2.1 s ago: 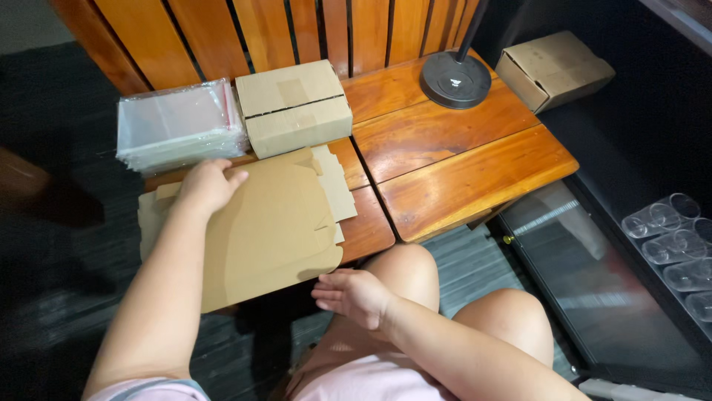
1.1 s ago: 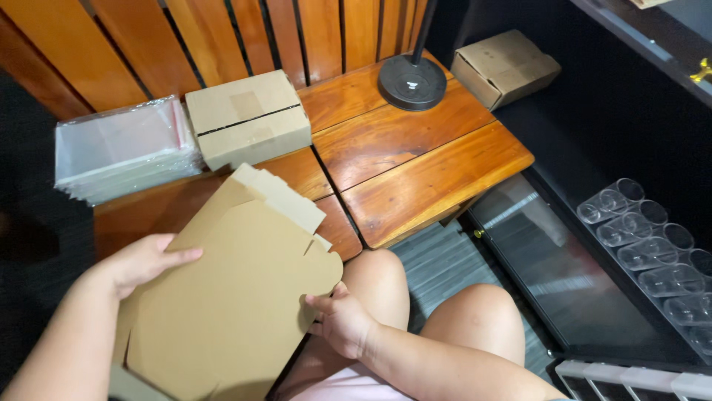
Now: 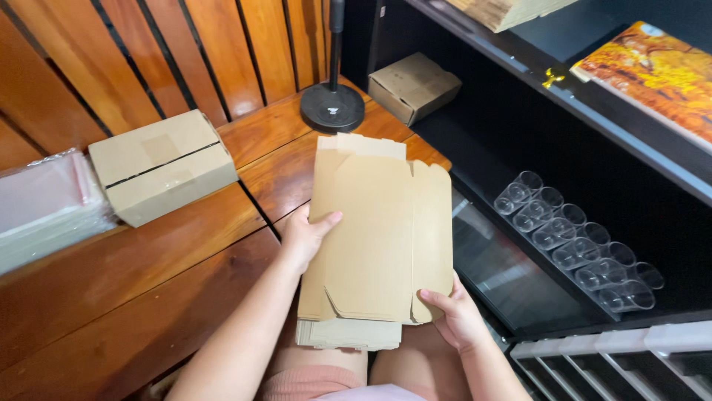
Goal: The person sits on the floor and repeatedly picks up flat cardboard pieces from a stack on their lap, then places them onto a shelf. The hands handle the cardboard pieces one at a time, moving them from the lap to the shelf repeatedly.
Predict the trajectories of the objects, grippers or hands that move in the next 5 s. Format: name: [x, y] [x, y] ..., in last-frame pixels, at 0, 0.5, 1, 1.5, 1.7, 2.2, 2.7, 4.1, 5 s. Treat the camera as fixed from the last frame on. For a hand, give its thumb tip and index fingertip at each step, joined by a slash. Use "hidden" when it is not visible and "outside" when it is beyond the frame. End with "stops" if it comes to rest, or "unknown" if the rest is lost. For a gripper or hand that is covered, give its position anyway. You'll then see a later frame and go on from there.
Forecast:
stack of flat cardboard box blanks: [375, 237] [403, 228] [427, 212] [427, 217] [416, 216] [366, 214] [358, 207] [351, 194] [334, 187]
left hand: [340, 215]/[332, 206] [367, 211]/[340, 196] [431, 287]/[408, 240] [412, 280]/[427, 246] [410, 270]/[431, 235] [318, 225]/[299, 220] [302, 232]/[299, 226] [237, 240]/[218, 233] [270, 227]/[241, 216]
right hand: [422, 294]/[427, 260] [439, 271]/[448, 243] [460, 249]/[444, 241] [496, 253]/[451, 242] [479, 248]/[444, 237] [433, 268]/[447, 243] [448, 254]/[452, 240] [439, 243]/[451, 234] [445, 246]/[454, 235]

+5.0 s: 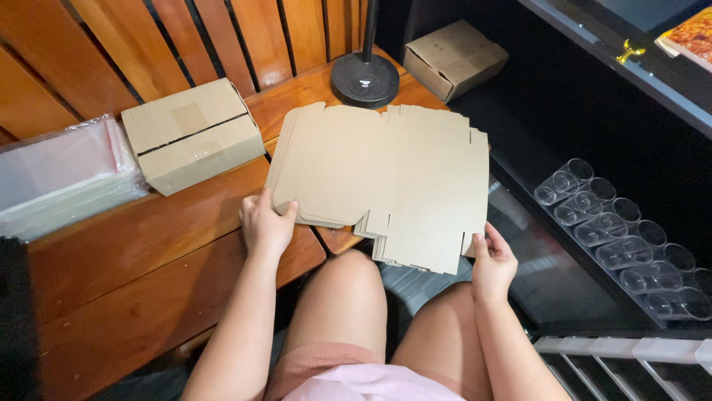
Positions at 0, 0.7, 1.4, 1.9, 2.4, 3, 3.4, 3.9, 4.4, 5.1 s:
flat cardboard box blank: [382, 178] [380, 180] [396, 176] [445, 170] [447, 185] [455, 193] [466, 190] [438, 145] [435, 159] [672, 132]
left hand: [296, 204]/[267, 191] [286, 205]/[267, 195] [274, 164]/[298, 148] [411, 201]/[401, 186] [411, 208]/[400, 192] [422, 187]/[403, 180] [430, 187]/[420, 173] [434, 174]/[413, 159] [366, 151]/[354, 142] [475, 142]/[470, 157]
right hand: [477, 235]/[489, 224] [466, 235]/[486, 221] [463, 236]/[486, 219] [478, 235]/[485, 218] [476, 235]/[479, 225] [487, 235]/[494, 223] [503, 231]/[513, 221] [487, 232]/[507, 214] [492, 248]/[514, 227] outside

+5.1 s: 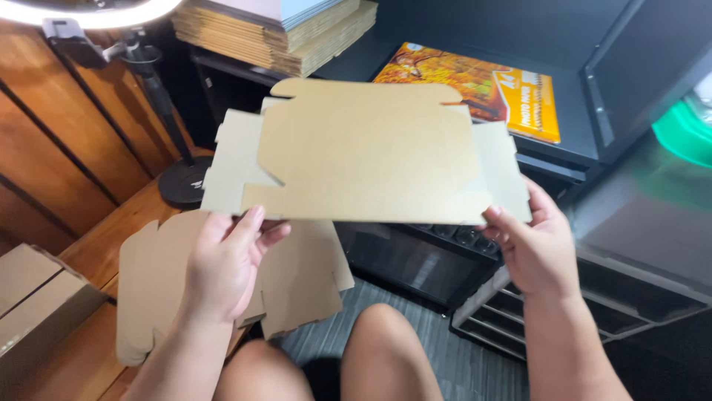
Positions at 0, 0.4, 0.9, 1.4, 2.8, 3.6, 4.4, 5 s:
flat cardboard box blank: [365, 156] [450, 86] [467, 72] [469, 85] [397, 87] stops
left hand: [258, 211]/[257, 223] [358, 99]/[359, 105] [386, 78]/[374, 79] [397, 83]/[382, 84] [334, 191]/[313, 173] [181, 293]/[168, 284] [148, 327]/[142, 321] [152, 338]/[135, 329]
right hand: [490, 210]/[502, 176] [567, 134]/[586, 108] [540, 127]/[567, 105] [541, 130]/[565, 117] [427, 273]/[417, 270] [362, 364]/[361, 323] [429, 287]/[393, 288] [420, 287]/[403, 285]

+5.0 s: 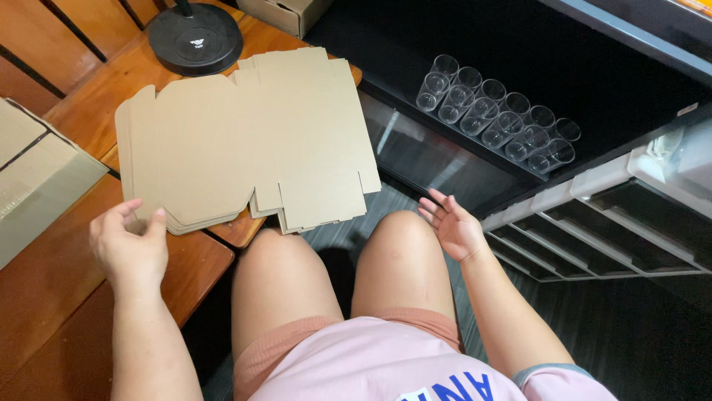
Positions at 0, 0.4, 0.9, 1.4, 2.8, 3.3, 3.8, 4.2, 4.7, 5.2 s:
flat cardboard box blank: [253, 143] [253, 143] [253, 143] [253, 143] [235, 152] [236, 151] [238, 151] [247, 147] [281, 133] [275, 130]
left hand: [158, 214]/[139, 203] [170, 220]/[151, 211] [167, 220]/[149, 211] [169, 221]/[140, 210] [168, 219]/[129, 212] [163, 217]/[128, 210] [150, 213]/[122, 207] [148, 201]/[130, 200] [199, 198]/[179, 175] [205, 207]/[192, 184]
right hand: [451, 195]/[430, 191] [430, 246]/[434, 210] [428, 246]/[441, 209] [425, 222]/[432, 196] [362, 166]/[376, 158] [360, 167]/[374, 160] [367, 163]/[380, 155] [379, 149]/[390, 139] [413, 129]/[420, 118] [386, 127]/[367, 103]

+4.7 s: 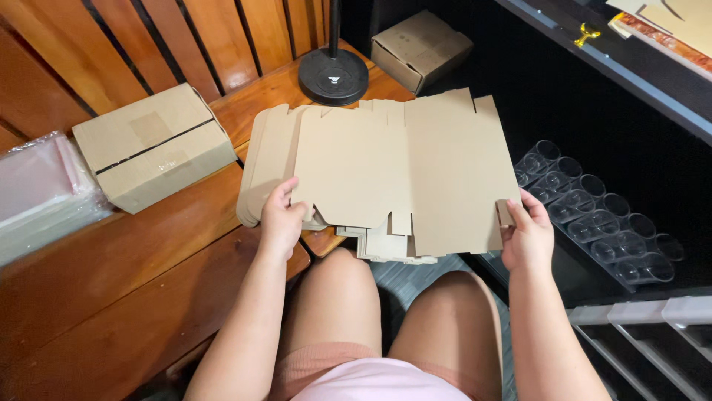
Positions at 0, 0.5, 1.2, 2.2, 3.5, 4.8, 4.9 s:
flat cardboard box blank: [403, 173] [402, 170] [366, 172] [384, 194] [442, 113] outside outside
left hand: [305, 204]/[294, 180] [302, 213]/[297, 191] [305, 202]/[302, 187] [339, 172]/[328, 164] [381, 154]/[374, 136] [676, 1]/outside [681, 3]/outside
right hand: [510, 200]/[519, 192] [497, 193]/[481, 167] [412, 214]/[422, 200] [452, 237]/[449, 215] [498, 222]/[529, 189] outside outside

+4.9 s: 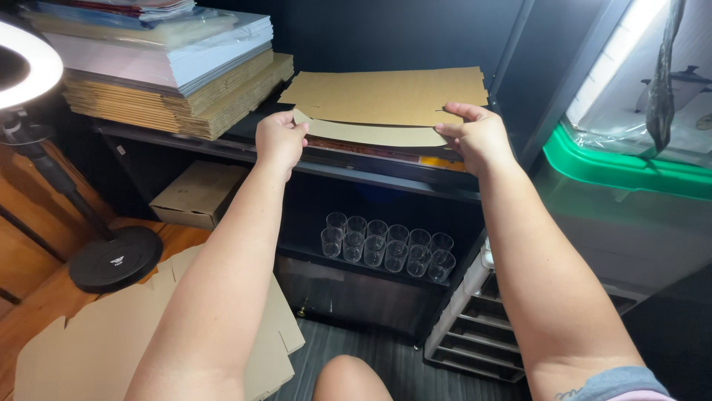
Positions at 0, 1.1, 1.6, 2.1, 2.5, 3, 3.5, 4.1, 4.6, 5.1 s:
flat cardboard box blank: [384, 105] [384, 122] stops
left hand: [305, 126]/[295, 118] [313, 135]/[315, 134] [315, 138]/[315, 133] [315, 140]/[318, 137] [314, 141]/[317, 139] [305, 145]/[300, 130] [189, 319]/[178, 301] outside outside outside
right hand: [435, 129]/[449, 105] [450, 147]/[466, 117] [455, 149]/[469, 117] [454, 149]/[466, 122] [453, 150]/[464, 125] [457, 138]/[469, 112] [329, 259]/[329, 252] [293, 315]/[300, 306] [284, 330]/[295, 320] [280, 332]/[293, 325]

